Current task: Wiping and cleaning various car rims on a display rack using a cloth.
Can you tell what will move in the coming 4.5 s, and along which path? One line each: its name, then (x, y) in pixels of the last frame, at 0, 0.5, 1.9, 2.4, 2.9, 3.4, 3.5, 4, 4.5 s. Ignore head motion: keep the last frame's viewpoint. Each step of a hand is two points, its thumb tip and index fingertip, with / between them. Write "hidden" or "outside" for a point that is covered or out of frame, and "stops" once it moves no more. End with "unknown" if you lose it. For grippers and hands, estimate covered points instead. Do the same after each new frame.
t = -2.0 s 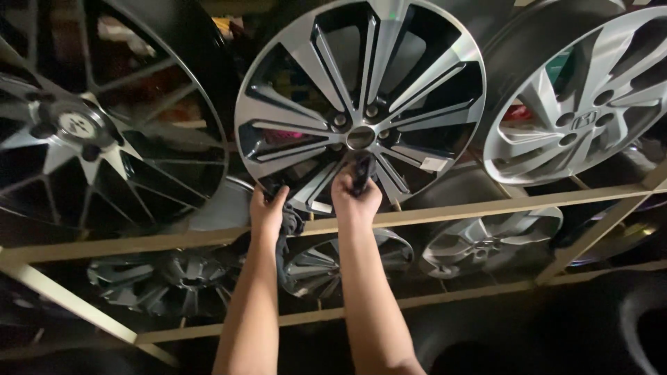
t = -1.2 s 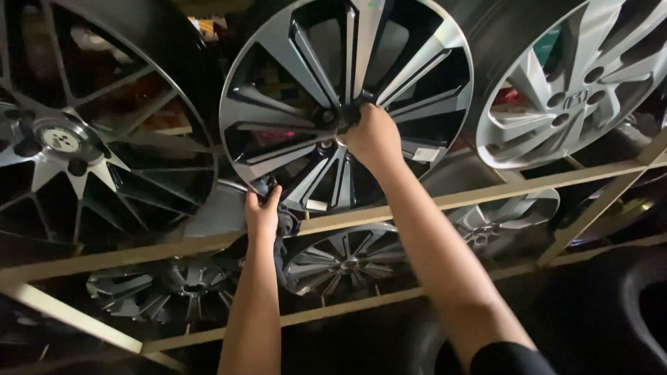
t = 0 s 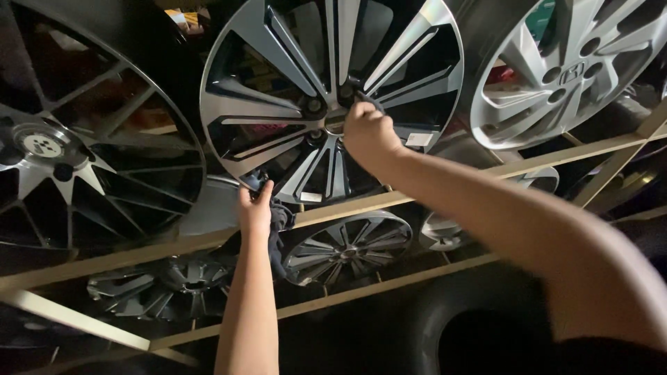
small black wiping cloth: (363, 101) (353, 103) (300, 116) (300, 102) (299, 122) (278, 100) (271, 99) (224, 96) (204, 84)
left hand: (269, 183)/(256, 180) (267, 180)/(256, 178) (260, 179)/(249, 176) (255, 179)/(245, 176) (256, 180)/(246, 176) (258, 184)/(248, 181) (258, 184)/(246, 180) stops
right hand: (362, 126)/(366, 106) (354, 113)/(351, 116) (302, 120)/(295, 113) (320, 130)/(319, 115) (303, 120)/(298, 119) (274, 120)/(286, 109) (263, 112)/(276, 108) (239, 117)/(242, 90) (211, 98)/(225, 98)

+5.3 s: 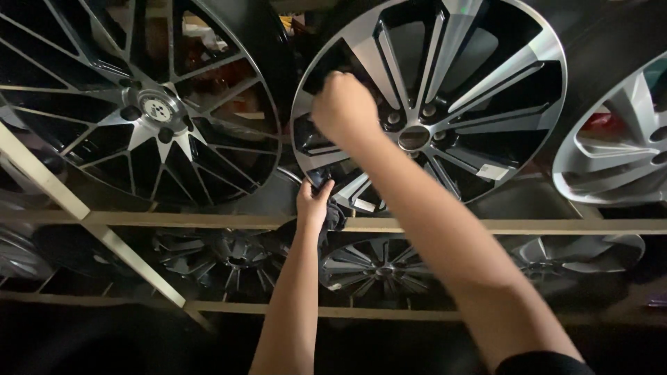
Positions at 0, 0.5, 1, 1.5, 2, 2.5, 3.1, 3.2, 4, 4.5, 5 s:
small black wiping cloth: (331, 81) (359, 115) (316, 87) (363, 66) (418, 41) (381, 33) (403, 79) (409, 24) (407, 116) (502, 123) (450, 100)
right hand: (325, 101)/(334, 99) (369, 134)/(364, 99) (321, 107)/(329, 94) (400, 160)/(403, 144) (416, 49)/(424, 29) (398, 60)/(401, 50) (405, 92)/(414, 82) (396, 55)/(404, 46) (408, 139)/(418, 101) (506, 135)/(508, 112) (449, 115)/(467, 88)

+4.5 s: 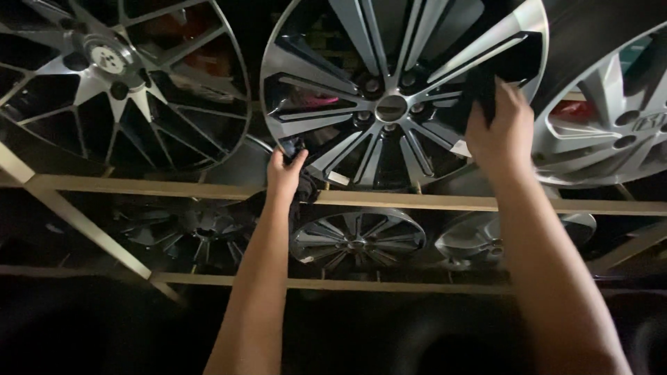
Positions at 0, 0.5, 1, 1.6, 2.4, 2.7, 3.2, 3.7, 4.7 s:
small black wiping cloth: (478, 94) (428, 69) (447, 55) (413, 68) (380, 40) (393, 62) (479, 117) (439, 91) (419, 303)
right hand: (482, 106)/(485, 83) (427, 85)/(446, 56) (450, 62)/(456, 43) (422, 70)/(428, 68) (385, 76)/(389, 45) (386, 90)/(391, 61) (467, 128)/(487, 95) (449, 96)/(462, 91) (430, 293)/(427, 288)

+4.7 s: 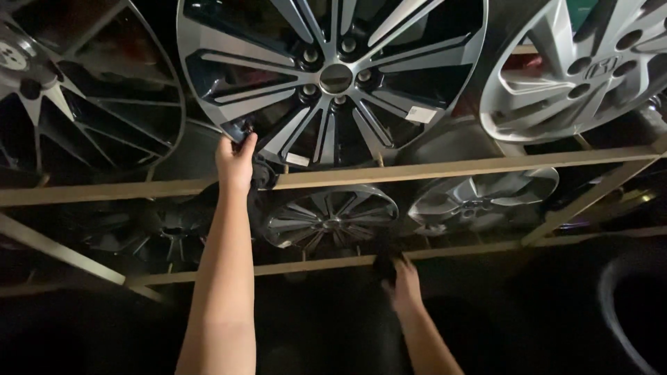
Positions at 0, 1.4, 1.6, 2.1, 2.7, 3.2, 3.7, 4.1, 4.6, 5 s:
small black wiping cloth: (387, 268) (294, 206) (282, 206) (186, 87) (142, 52) (159, 54) (199, 70) (146, 64) (196, 76) (169, 49)
dark blue-grey rag: (258, 179) (250, 184) (218, 201) (113, 202) (110, 196) (113, 195) (109, 195) (108, 203) (109, 198) (116, 195)
left hand: (254, 134)/(246, 129) (237, 143)/(231, 138) (169, 159)/(186, 151) (148, 134)/(140, 117) (157, 136)/(138, 113) (157, 138)/(138, 112) (154, 137)/(135, 112) (149, 142)/(129, 131) (144, 136)/(133, 127) (153, 137)/(140, 127)
right hand: (395, 257)/(393, 253) (290, 208)/(299, 196) (277, 209)/(283, 195) (197, 111)/(185, 73) (154, 83)/(148, 62) (164, 79)/(168, 68) (204, 90)/(197, 72) (161, 87)/(153, 55) (198, 91)/(184, 56) (175, 61)/(176, 42)

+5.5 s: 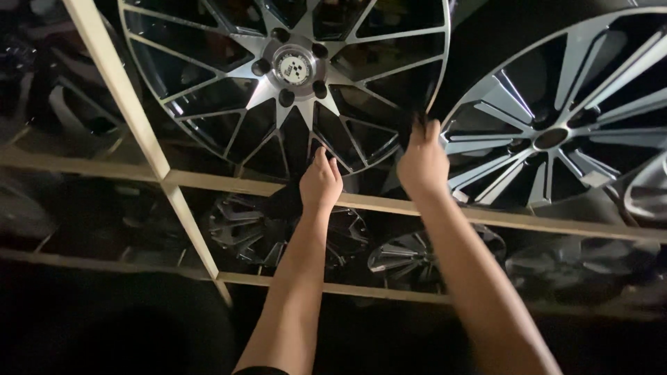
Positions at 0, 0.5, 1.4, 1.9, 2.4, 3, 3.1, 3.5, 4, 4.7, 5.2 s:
small black wiping cloth: (413, 130) (357, 358) (415, 70) (368, 57) (357, 59) (356, 61) (346, 63) (374, 67) (435, 57) (383, 40) (355, 142)
dark blue-grey rag: (288, 202) (265, 199) (281, 199) (295, 195) (295, 191) (292, 188) (290, 190) (291, 191) (292, 189) (294, 193) (287, 192)
left hand: (334, 159)/(322, 147) (307, 149)/(299, 138) (331, 157)/(324, 149) (347, 155)/(336, 147) (348, 157)/(337, 145) (345, 156)/(333, 141) (345, 156)/(334, 143) (347, 160)/(336, 146) (347, 161)/(335, 147) (348, 161)/(338, 147) (343, 156)/(332, 143)
right hand: (411, 157)/(414, 124) (382, 280)/(380, 270) (422, 84)/(424, 58) (365, 77)/(375, 69) (367, 97)/(374, 79) (352, 87)/(366, 74) (348, 90)/(356, 70) (372, 90)/(378, 83) (439, 85)/(457, 56) (383, 57)/(395, 39) (356, 164)/(362, 132)

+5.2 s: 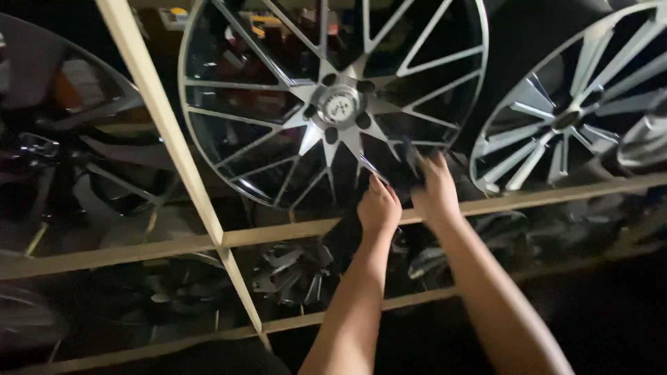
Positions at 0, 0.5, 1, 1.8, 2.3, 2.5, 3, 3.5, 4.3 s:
small black wiping cloth: (413, 165) (365, 155) (313, 144) (285, 136) (282, 113) (216, 139) (303, 119) (472, 290) (538, 288)
dark blue-grey rag: (347, 233) (347, 233) (340, 238) (348, 231) (348, 234) (349, 233) (350, 230) (360, 227) (325, 257)
left hand: (390, 181)/(374, 172) (388, 180)/(372, 171) (384, 191)/(367, 177) (388, 178)/(377, 175) (385, 176)/(374, 173) (384, 176)/(374, 177) (389, 181)/(378, 176) (397, 178)/(383, 170) (335, 212)/(330, 214)

